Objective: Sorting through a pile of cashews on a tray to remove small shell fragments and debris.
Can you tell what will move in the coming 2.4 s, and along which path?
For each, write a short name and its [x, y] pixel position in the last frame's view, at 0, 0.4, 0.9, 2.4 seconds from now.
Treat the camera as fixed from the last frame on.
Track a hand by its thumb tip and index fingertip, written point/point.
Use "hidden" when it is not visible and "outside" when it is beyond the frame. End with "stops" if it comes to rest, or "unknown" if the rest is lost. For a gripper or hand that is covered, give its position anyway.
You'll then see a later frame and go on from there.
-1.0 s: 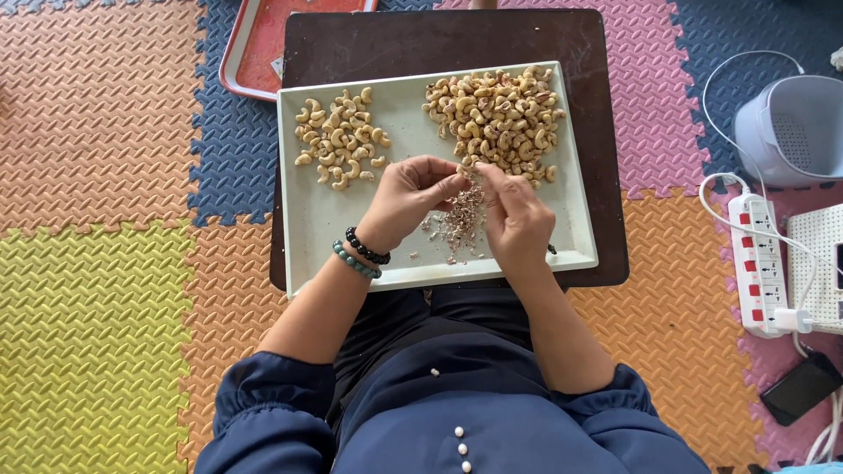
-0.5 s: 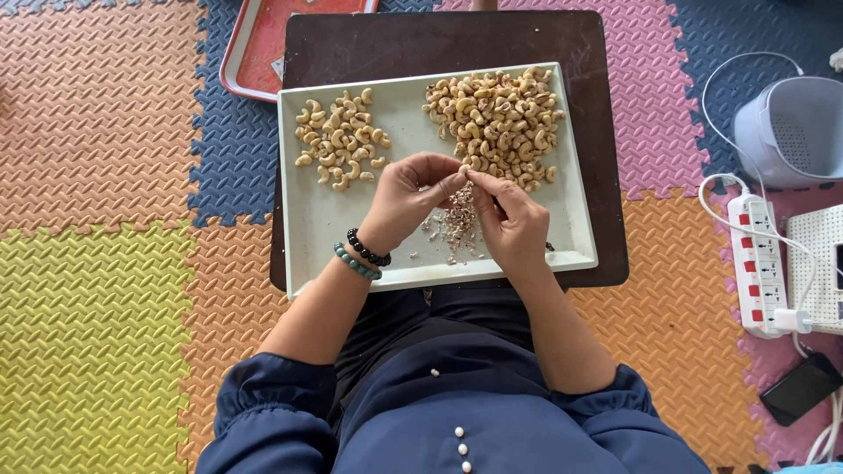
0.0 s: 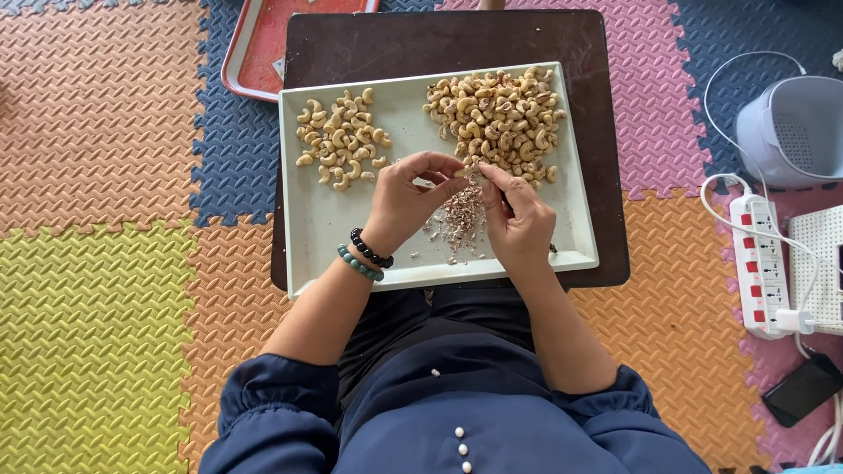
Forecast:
cashew nut: hidden hidden [461, 145] [464, 172]
left hand: [466, 182]/[458, 167] [400, 131]/[402, 113] [445, 154]/[458, 135] [457, 169]/[459, 163]
right hand: [487, 184]/[481, 169] [500, 180]/[493, 164] [495, 179]/[488, 164] [471, 192]/[467, 179]

